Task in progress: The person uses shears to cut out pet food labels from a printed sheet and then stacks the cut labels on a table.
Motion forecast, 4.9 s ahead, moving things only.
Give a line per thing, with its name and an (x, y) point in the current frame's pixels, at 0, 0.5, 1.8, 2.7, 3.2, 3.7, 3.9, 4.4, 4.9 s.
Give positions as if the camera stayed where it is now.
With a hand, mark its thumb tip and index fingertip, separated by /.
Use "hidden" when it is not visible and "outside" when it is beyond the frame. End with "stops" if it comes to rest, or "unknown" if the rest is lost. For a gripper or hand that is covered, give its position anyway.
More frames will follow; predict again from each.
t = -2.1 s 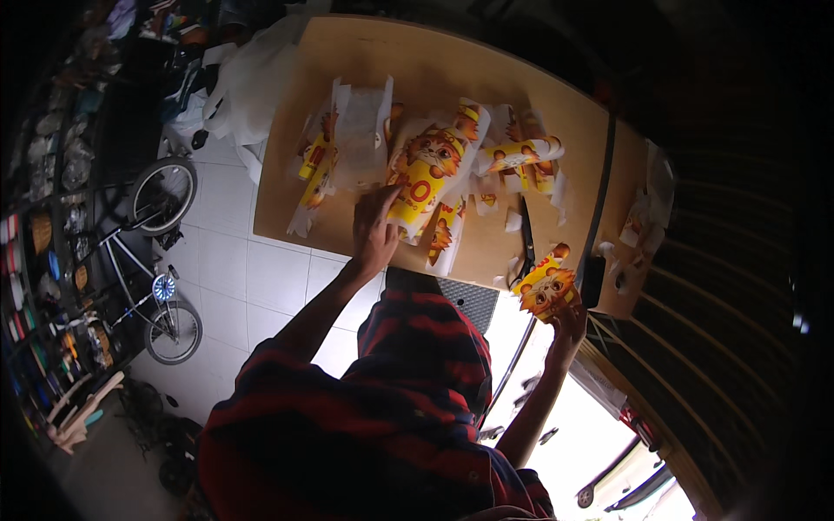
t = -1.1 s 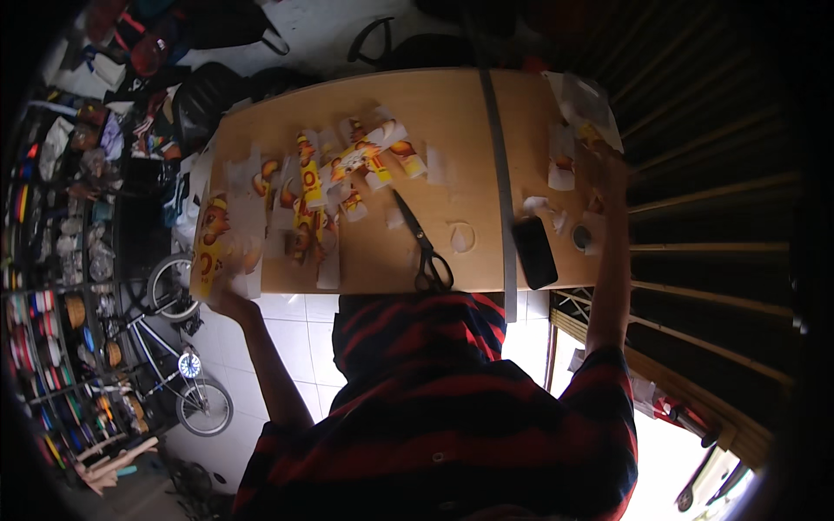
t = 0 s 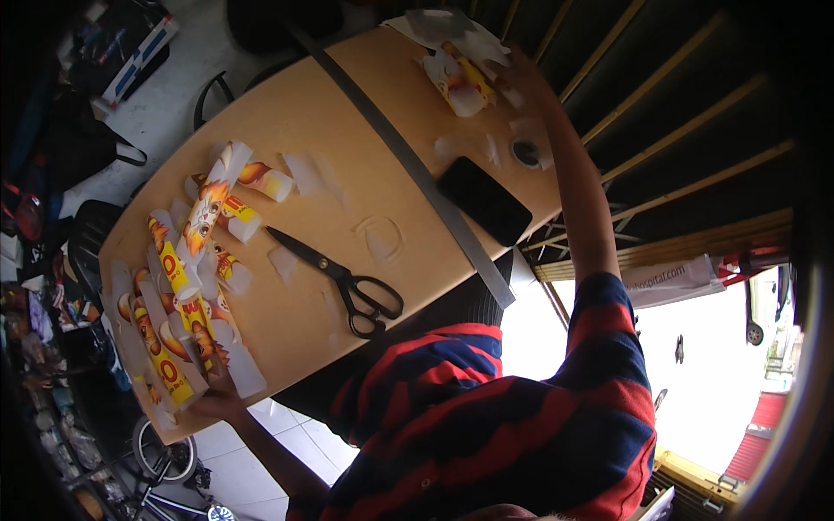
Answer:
rolled label sheet: (212, 202) (212, 202) (212, 202) (212, 202) (212, 202) (212, 202) (212, 202) (144, 225) (140, 262)
curled Me-O label sheet: (263, 180) (263, 180) (263, 180) (263, 180) (263, 180) (263, 180) (263, 180) (253, 167) (258, 179)
left hand: (191, 380)/(171, 368) (184, 388)/(170, 364) (186, 351)/(151, 364) (278, 157)/(261, 120) (344, 155)/(347, 102) (282, 306)/(269, 271) (247, 244)/(231, 212) (140, 214)/(132, 206) (149, 268)/(126, 262)
right hand: (485, 64)/(499, 47) (493, 76)/(501, 67) (479, 68)/(485, 59) (495, 39)/(501, 30) (500, 62)/(510, 42) (499, 78)/(497, 69) (425, 95)/(421, 89) (289, 196)/(274, 173) (277, 143)/(275, 138)

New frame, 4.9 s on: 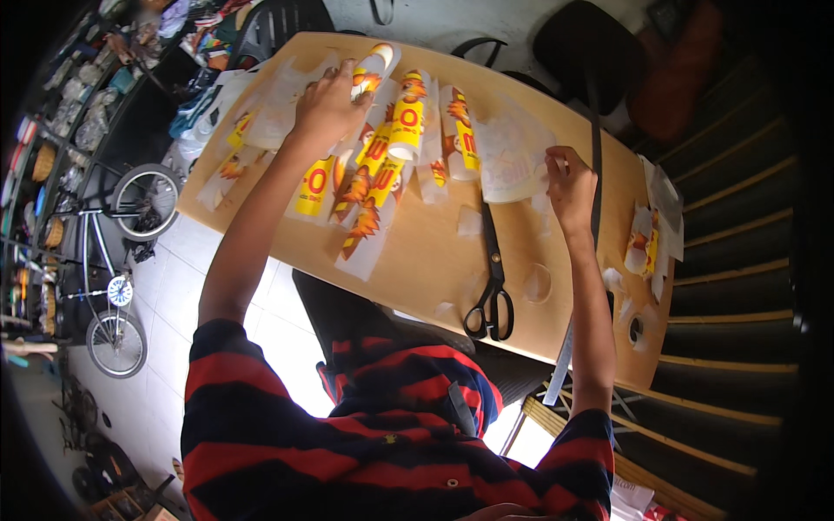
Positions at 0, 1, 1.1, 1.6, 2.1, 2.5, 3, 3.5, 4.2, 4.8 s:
black shears: (495, 271) (495, 271) (495, 271) (500, 309) (512, 308) (518, 349) (505, 357) (512, 346) stops
rolled label sheet: (365, 83) (422, 119) stops
curled Me-O label sheet: (512, 156) (480, 236) (477, 237) (489, 232) (489, 218) (491, 222) (491, 228) (500, 246) (501, 262) (501, 267)
left hand: (367, 95)/(351, 68) (463, 237)/(480, 208) (460, 239)/(476, 213) (479, 262)/(516, 251) (495, 241)/(512, 220) (512, 236)/(518, 216) (508, 237)/(520, 218) (509, 265)/(535, 235) (504, 291)/(536, 247) (506, 295)/(535, 246)
right hand: (551, 157)/(552, 152) (469, 344)/(486, 332) (471, 342)/(489, 330) (495, 330)/(507, 319) (506, 338)/(521, 322) (510, 394)/(505, 384) (484, 412)/(484, 408) (508, 404)/(492, 405) (511, 401)/(499, 403) (516, 404)/(504, 406)

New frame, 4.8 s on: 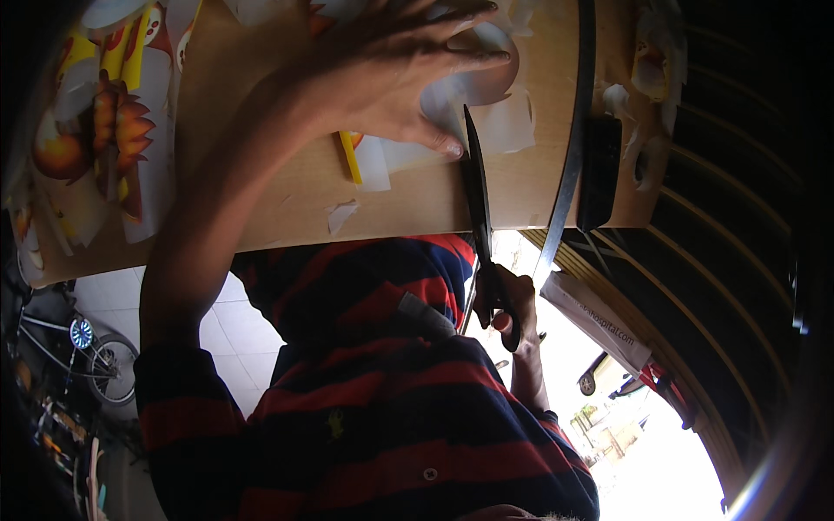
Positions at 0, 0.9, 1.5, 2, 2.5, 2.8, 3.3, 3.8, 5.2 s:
black shears: (483, 237) (483, 239) (482, 235) (487, 235) (483, 231) (482, 227) (481, 223) (488, 222) (495, 217)
left hand: (452, 142)/(492, 47) (454, 140)/(501, 40) (454, 146)/(498, 39) (448, 139)/(496, 41) (456, 143)/(502, 46) (457, 146)/(507, 48) (472, 156)/(511, 44) (489, 136)/(488, 34) (483, 143)/(494, 44)
right hand: (502, 327)/(481, 290) (506, 328)/(483, 301) (502, 328)/(483, 303) (498, 328)/(489, 300) (499, 324)/(486, 295) (498, 317)/(478, 285) (497, 317)/(468, 280) (505, 313)/(462, 282) (500, 298)/(479, 277)

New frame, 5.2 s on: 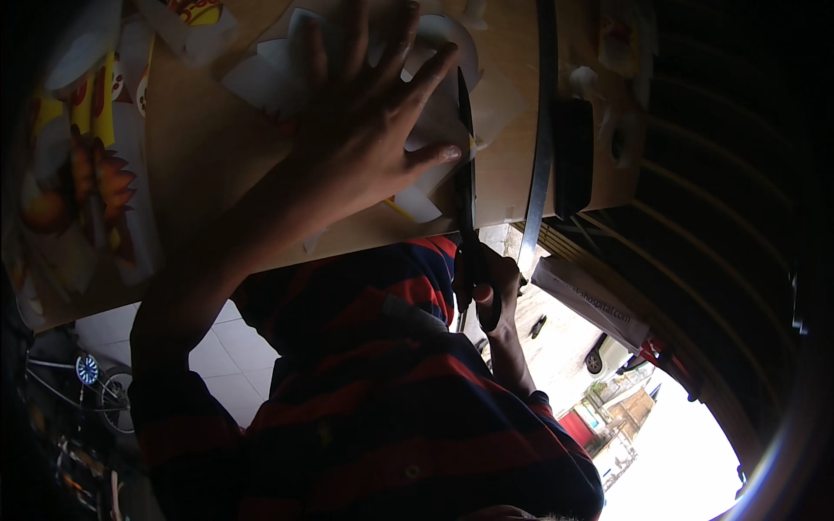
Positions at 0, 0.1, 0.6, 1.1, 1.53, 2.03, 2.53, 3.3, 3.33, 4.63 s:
black shears: (468, 216) (467, 215) (474, 215) (475, 216) (469, 217) (470, 202) (472, 212) (438, 101) (428, 104) (446, 125)
curled Me-O label sheet: (391, 115) (394, 117) (411, 128) (387, 169) (394, 178) (381, 188) (388, 194) (371, 91) stops
right hand: (480, 296)/(461, 275) (477, 296)/(461, 275) (497, 289)/(458, 259) (488, 289)/(460, 247) (492, 293)/(463, 258) (498, 303)/(466, 259) (494, 317)/(473, 267) (422, 190)/(443, 188) (419, 187)/(441, 186) (457, 194)/(439, 197)

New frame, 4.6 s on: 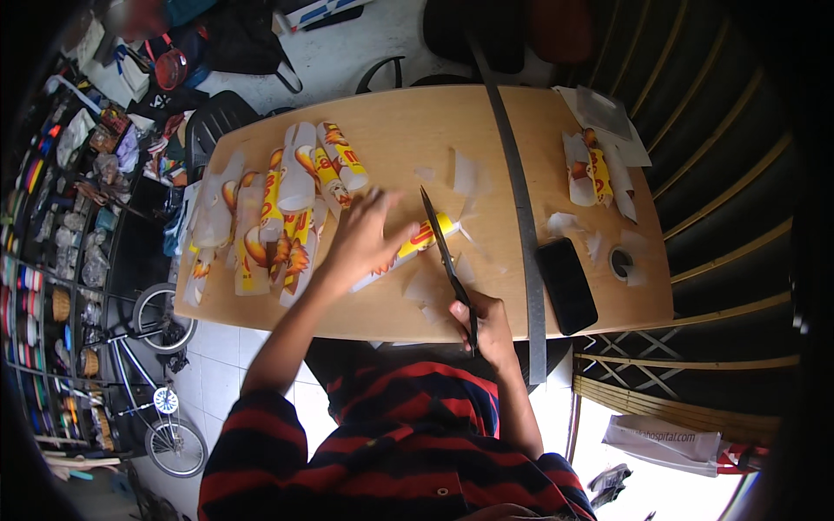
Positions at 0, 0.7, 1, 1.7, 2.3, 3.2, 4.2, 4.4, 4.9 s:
black shears: (451, 271) (487, 366) (482, 382) (464, 360) (472, 378) (460, 353) (459, 347) (457, 348) (465, 354)
curled Me-O label sheet: (409, 249) (396, 279) (391, 289) (406, 260) (400, 267) (398, 267) (397, 272) (390, 285) (398, 286)
left hand: (410, 225)/(403, 194) (398, 290)/(396, 277) (400, 289)/(411, 272) (429, 284)/(445, 267) (428, 292)/(440, 270) (433, 289)/(440, 261) (430, 292)/(441, 258) (422, 284)/(433, 244) (422, 266)/(421, 253)
right hand: (453, 303)/(461, 321) (490, 425)/(499, 419) (483, 440)/(498, 430) (462, 417)/(477, 421) (465, 434)/(485, 442) (453, 402)/(465, 406) (451, 405)/(467, 406) (446, 408)/(466, 405) (450, 428)/(475, 414)

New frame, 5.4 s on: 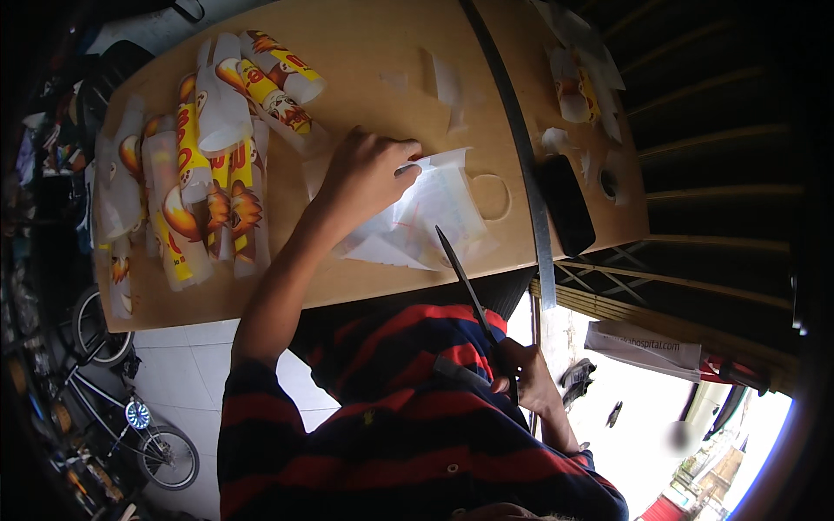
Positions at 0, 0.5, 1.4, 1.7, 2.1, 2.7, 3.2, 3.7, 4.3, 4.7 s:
black shears: (478, 313) (472, 281) (491, 280) (494, 280) (489, 273) (495, 271) (491, 264) (490, 266) (486, 266) (492, 269)
curled Me-O label sheet: (407, 215) (412, 221) (426, 219) (428, 219) (430, 225) (431, 225) (431, 226) (424, 223) (424, 227) (405, 234)
left hand: (415, 172)/(410, 157) (429, 192)/(418, 181) (429, 196)/(421, 180) (433, 189)/(428, 170) (447, 195)/(432, 173) (450, 199)/(438, 185) (447, 196)/(435, 184) (441, 192)/(432, 184) (445, 200)/(431, 187) (422, 204)/(425, 166)
right hand: (483, 390)/(497, 365) (500, 357)/(481, 334) (517, 362)/(506, 338) (518, 359)/(504, 332) (511, 351)/(500, 325) (500, 352)/(505, 314) (508, 347)/(497, 311) (500, 345)/(500, 308) (520, 339)/(494, 312) (520, 335)/(512, 309)

